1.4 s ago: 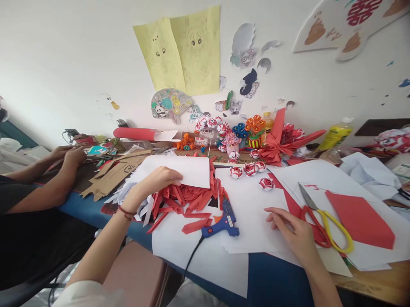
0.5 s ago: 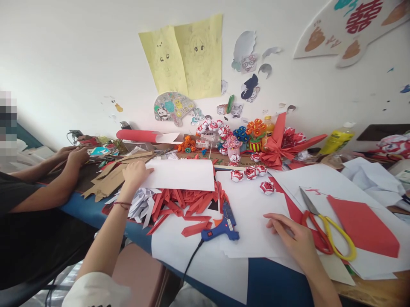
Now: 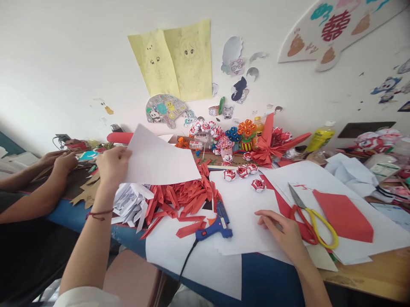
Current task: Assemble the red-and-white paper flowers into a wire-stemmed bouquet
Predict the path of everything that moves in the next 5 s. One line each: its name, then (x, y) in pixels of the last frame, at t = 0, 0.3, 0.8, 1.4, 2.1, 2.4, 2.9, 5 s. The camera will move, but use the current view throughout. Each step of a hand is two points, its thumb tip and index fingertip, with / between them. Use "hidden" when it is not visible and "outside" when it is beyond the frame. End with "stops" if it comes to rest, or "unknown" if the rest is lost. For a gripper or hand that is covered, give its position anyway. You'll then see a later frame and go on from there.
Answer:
stack of white paper: (160, 162) (173, 146) (210, 166) (190, 179) (195, 171) (161, 148) (143, 180) (169, 187)
left hand: (130, 152)/(129, 152) (131, 140)/(129, 142) (161, 146)/(161, 150) (144, 171)/(143, 171) (151, 165)/(153, 167) (126, 168)/(128, 163) (141, 195)/(132, 176) (211, 158)/(212, 163)
right hand: (263, 216)/(257, 215) (273, 206)/(269, 198) (263, 198)/(252, 188) (250, 221)/(229, 181) (194, 199)/(176, 181) (172, 172)/(147, 164) (166, 179)/(142, 168) (261, 162)/(254, 156)

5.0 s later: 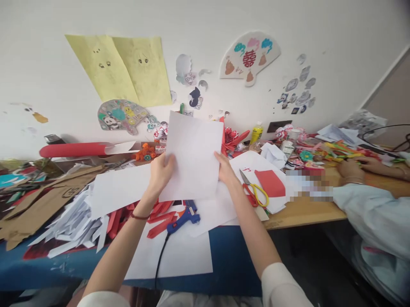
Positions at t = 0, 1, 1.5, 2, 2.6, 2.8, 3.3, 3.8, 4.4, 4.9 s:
white paper wrapping sheet: (193, 157) (200, 158) (196, 158) (197, 154) (190, 155) (192, 155) (195, 152) (197, 148) (180, 146) (184, 145)
left hand: (175, 156)/(177, 160) (184, 167)/(181, 157) (185, 163)/(184, 159) (185, 165)/(181, 160) (189, 165)/(187, 164) (190, 165)/(188, 166) (192, 164)/(192, 166) (199, 166)/(196, 168) (187, 161)/(186, 162) (193, 160)/(191, 160)
right hand: (214, 154)/(211, 151) (210, 159)/(205, 157) (223, 155)/(208, 154) (222, 158)/(207, 158) (201, 165)/(197, 159) (200, 165)/(199, 161) (203, 166)/(202, 165) (203, 166)/(204, 163) (193, 173)/(191, 169) (197, 170)/(197, 169)

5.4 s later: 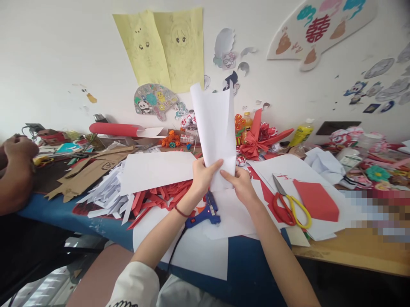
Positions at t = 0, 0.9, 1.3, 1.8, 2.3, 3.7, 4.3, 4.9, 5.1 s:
white paper wrapping sheet: (216, 136) (202, 149) (205, 130) (189, 145) (200, 147) (224, 131) (228, 135) (222, 140) (213, 141)
right hand: (222, 170)/(220, 168) (215, 184)/(216, 180) (219, 177)/(223, 178) (229, 176)/(236, 187) (227, 173)/(241, 185) (228, 172)/(232, 175) (225, 174)/(228, 176) (221, 178)/(227, 182) (221, 180)/(225, 182)

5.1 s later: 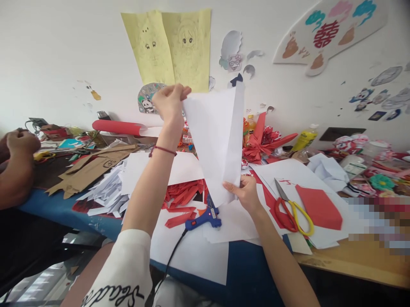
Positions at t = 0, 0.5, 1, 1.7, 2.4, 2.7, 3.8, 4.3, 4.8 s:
white paper wrapping sheet: (218, 143) (246, 127) (250, 121) (262, 120) (254, 121) (236, 123) (237, 125) (240, 137) (242, 154)
left hand: (183, 82)/(185, 90) (218, 148)/(214, 165) (230, 166)/(220, 180) (238, 183)/(230, 191) (236, 174)/(224, 185) (224, 170)/(212, 180) (227, 177)/(221, 187) (234, 186)/(229, 195) (233, 196)/(225, 206)
right hand: (224, 182)/(228, 185) (231, 176)/(236, 179) (238, 173)/(242, 178) (245, 170)/(250, 181) (236, 172)/(235, 171) (224, 182)/(222, 180) (231, 175)/(233, 176) (241, 171)/(245, 170) (254, 168)/(257, 168)

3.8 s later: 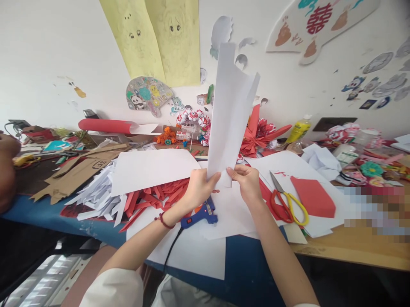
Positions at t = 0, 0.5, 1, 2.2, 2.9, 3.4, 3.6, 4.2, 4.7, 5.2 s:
white paper wrapping sheet: (229, 118) (233, 131) (236, 148) (242, 126) (234, 166) (221, 199) (216, 210) (214, 123) (221, 104) (251, 151)
left hand: (221, 173)/(216, 184) (229, 182)/(224, 191) (228, 192)/(220, 202) (210, 179)/(199, 189) (214, 206)/(198, 214) (201, 240)/(187, 253) (194, 248)/(180, 259) (207, 171)/(196, 181) (202, 149)/(199, 155) (201, 225)/(199, 206)
right hand: (225, 170)/(227, 171) (235, 165)/(239, 165) (248, 161)/(251, 162) (214, 184)/(219, 195) (241, 162)/(244, 167) (252, 158)/(255, 160) (257, 155)/(260, 156) (209, 175)/(209, 170) (209, 153)/(211, 153) (238, 185)/(239, 191)

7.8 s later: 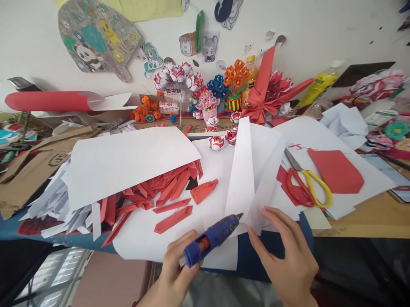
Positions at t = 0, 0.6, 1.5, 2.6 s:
blue hot glue gun: (215, 236) (232, 234) (232, 233) (231, 238)
left hand: (191, 262)/(194, 240) (217, 253)/(219, 252) (224, 248)/(219, 259) (223, 253)/(220, 261)
right hand: (254, 224)/(264, 213) (271, 228)/(277, 229) (269, 226)/(272, 227) (270, 228)/(272, 226)

